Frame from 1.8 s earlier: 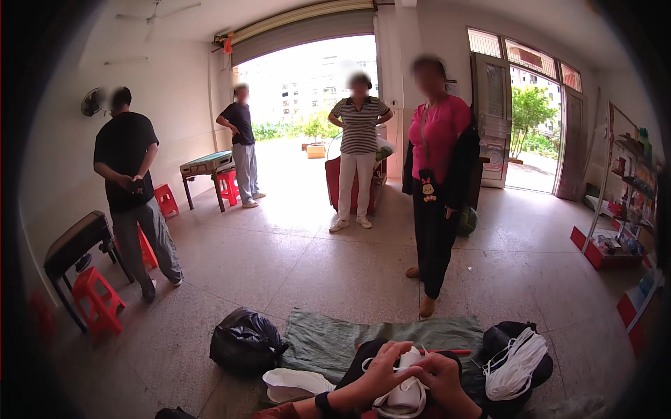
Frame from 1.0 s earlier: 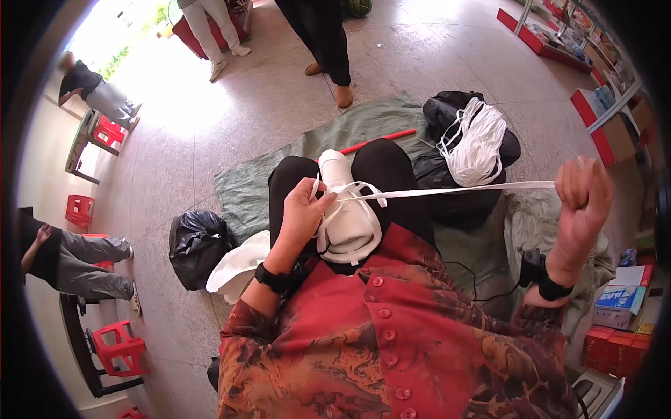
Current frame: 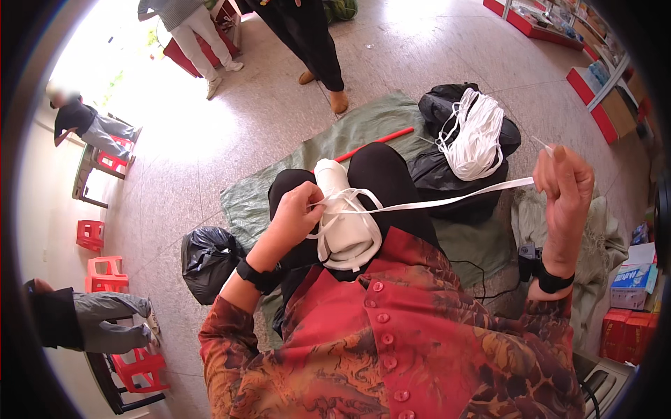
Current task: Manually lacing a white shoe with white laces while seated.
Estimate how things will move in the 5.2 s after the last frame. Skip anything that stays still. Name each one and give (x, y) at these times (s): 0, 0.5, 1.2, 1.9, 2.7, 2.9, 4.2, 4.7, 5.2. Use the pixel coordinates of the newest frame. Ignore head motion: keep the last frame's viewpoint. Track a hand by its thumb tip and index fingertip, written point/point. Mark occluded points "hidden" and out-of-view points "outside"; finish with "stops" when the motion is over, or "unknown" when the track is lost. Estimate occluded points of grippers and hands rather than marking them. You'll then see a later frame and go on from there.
white shoe: (345, 218) (347, 221) (344, 224) (347, 224) (344, 220) (344, 218) (340, 230) (341, 217) (340, 234)
white shoelace: (364, 211) (369, 214) (358, 216) (364, 216) (358, 209) (358, 207) (359, 202) (363, 200) (297, 218)
left hand: (323, 206)/(318, 200) (324, 201)/(318, 193) (337, 212)/(333, 201) (334, 201)/(335, 194) (331, 212)/(326, 210) (326, 212)/(321, 211) (349, 195)/(338, 188) (350, 195)/(342, 190) (343, 182)/(346, 171)
right hand: (557, 147)/(556, 186) (561, 149)/(557, 187) (548, 148)/(553, 182) (532, 155)/(540, 189) (583, 149)/(574, 182) (580, 147)/(573, 179) (342, 235)/(335, 211) (337, 235)/(336, 225) (270, 231)/(291, 231)

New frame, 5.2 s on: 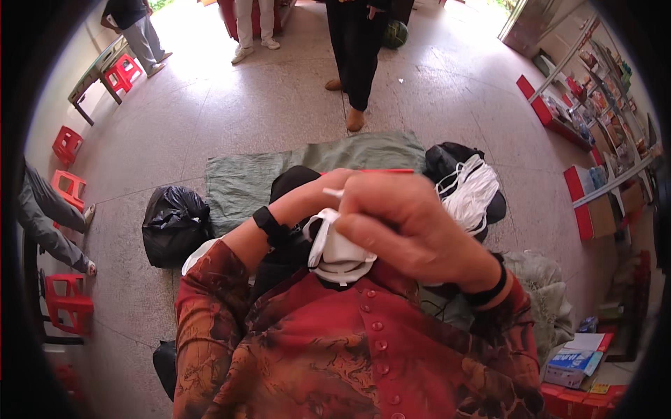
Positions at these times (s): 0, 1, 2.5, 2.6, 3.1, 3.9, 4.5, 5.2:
white shoe: (342, 246) (341, 235) (342, 232) (342, 232) (342, 234) (345, 231) (346, 228) (349, 224)
white shoelace: (326, 218) (337, 222) (342, 220) (342, 219) (343, 223) (345, 227) (345, 220) (356, 224)
left hand: (364, 200)/(369, 191) (175, 172)/(181, 182) (316, 226)/(318, 223) (315, 226)/(318, 223) (322, 225)/(322, 223) (334, 244)/(330, 232) (325, 233)/(330, 221) (380, 261)/(383, 255)
right hand: (344, 223)/(359, 231) (386, 230)/(386, 231) (363, 228)/(368, 229) (363, 227)/(368, 228) (364, 230)/(370, 232) (356, 252)/(367, 229) (366, 240)/(363, 230) (412, 198)/(409, 197)

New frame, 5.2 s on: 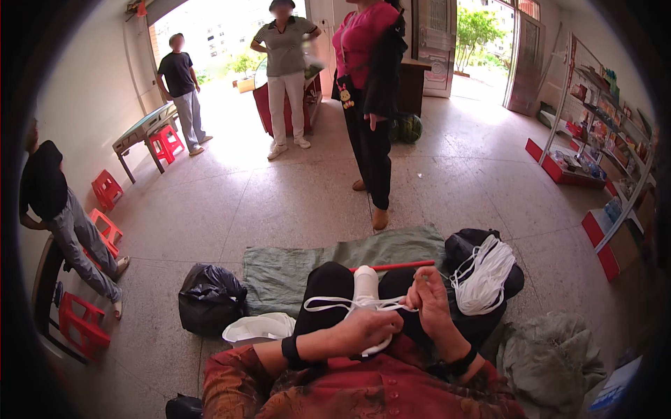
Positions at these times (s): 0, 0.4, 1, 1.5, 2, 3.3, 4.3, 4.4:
white shoe: (367, 304) (371, 311) (370, 313) (367, 310) (365, 317) (362, 315) (368, 311) (368, 310)
white shoelace: (372, 304) (381, 301) (382, 303) (380, 304) (380, 303) (356, 305) (367, 302) (367, 301)
left hand: (392, 332)/(395, 328) (357, 313)/(356, 311) (364, 312)/(366, 309) (369, 320)/(376, 311) (374, 295)/(371, 291) (335, 286)/(331, 287) (367, 318)/(362, 315) (367, 317)/(362, 314)
right hand: (416, 281)/(414, 280) (419, 290)/(416, 293) (412, 303)/(411, 308) (398, 317)/(399, 309) (381, 324)/(379, 321) (380, 318)/(374, 309) (373, 314)/(375, 306) (373, 314)/(375, 306)

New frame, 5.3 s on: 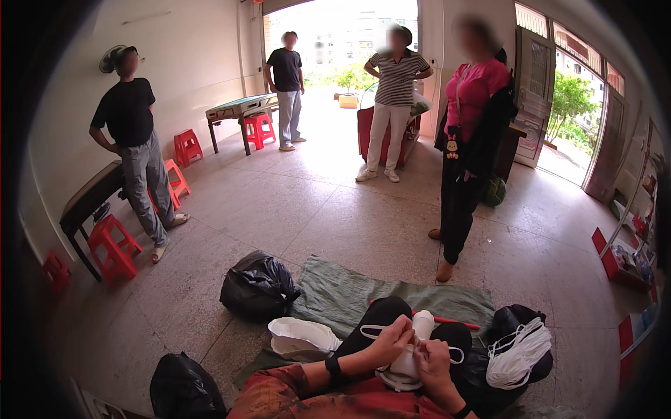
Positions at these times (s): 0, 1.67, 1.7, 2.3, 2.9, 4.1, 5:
white shoelace: (415, 340) (418, 351) (419, 351) (424, 352) (413, 350) stops
left hand: (412, 330)/(409, 331) (412, 338)/(410, 336) (415, 338)/(413, 335) (443, 332)/(438, 333) (372, 304)/(358, 322) (381, 349)/(387, 343) (342, 290)/(348, 311)
right hand: (415, 355)/(422, 344) (476, 384)/(476, 386) (466, 384)/(466, 384) (381, 364)/(386, 361) (427, 349)/(429, 352) (443, 358)/(445, 362) (439, 362)/(438, 362)

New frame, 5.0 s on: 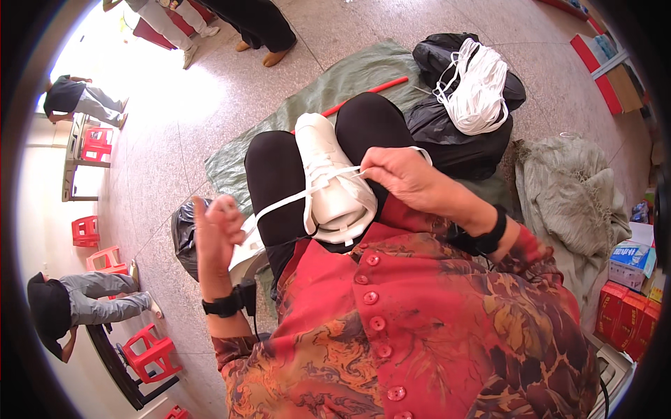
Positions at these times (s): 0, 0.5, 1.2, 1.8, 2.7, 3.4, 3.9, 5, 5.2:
white shoe: (332, 181) (331, 180) (326, 184) (332, 177) (302, 237) (332, 184) (333, 181) (341, 186) (337, 183)
white shoelace: (327, 178) (325, 175) (321, 181) (334, 181) (288, 212) (336, 186) (341, 178) (342, 177) (336, 177)
left hand: (202, 196)/(229, 204) (297, 195)/(301, 188) (298, 199)/(303, 195) (321, 209)/(319, 195) (303, 195)/(266, 164) (313, 179)/(308, 180) (324, 163)/(320, 157) (251, 166)/(256, 199) (205, 188)/(215, 212)
right hand: (369, 169)/(369, 168) (355, 174)/(353, 171) (350, 185)/(345, 178) (368, 183)/(362, 176) (321, 234)/(317, 225) (443, 159)/(475, 199) (413, 205)/(413, 205) (483, 27)/(476, 30) (453, 94)/(445, 75)

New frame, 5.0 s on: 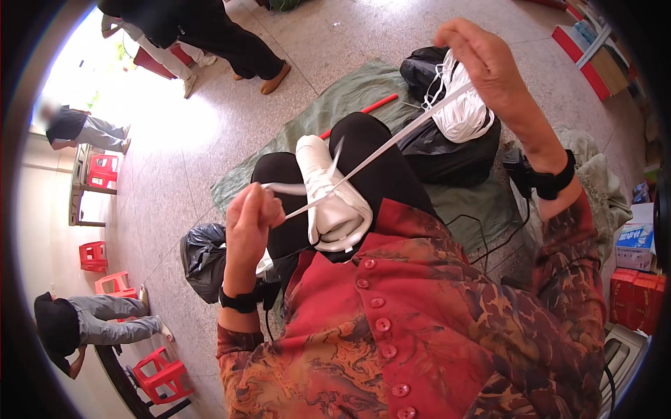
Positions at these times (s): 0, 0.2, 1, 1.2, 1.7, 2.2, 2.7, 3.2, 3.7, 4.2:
white shoe: (331, 197) (330, 196) (328, 197) (325, 198) (322, 199) (322, 200) (328, 198) (324, 194) (307, 246) (314, 201)
white shoelace: (331, 189) (329, 191) (323, 194) (319, 199) (321, 198) (321, 199) (326, 198) (322, 196) (295, 223) (319, 209)
left hand: (254, 186)/(260, 215) (213, 209)/(223, 230) (298, 219)/(302, 211) (296, 219)/(298, 213) (298, 216)/(301, 212) (305, 214)/(306, 213) (330, 226)/(319, 216) (331, 221)/(329, 209) (317, 219)/(312, 211) (295, 211)/(301, 235)
right hand: (441, 40)/(437, 43) (425, 106)/(417, 89) (346, 194)/(349, 191) (345, 203)/(343, 198) (347, 198)/(351, 197) (348, 198)/(354, 198) (353, 216)/(355, 195) (354, 205)/(346, 197) (341, 238)/(334, 232) (340, 165)/(366, 190)

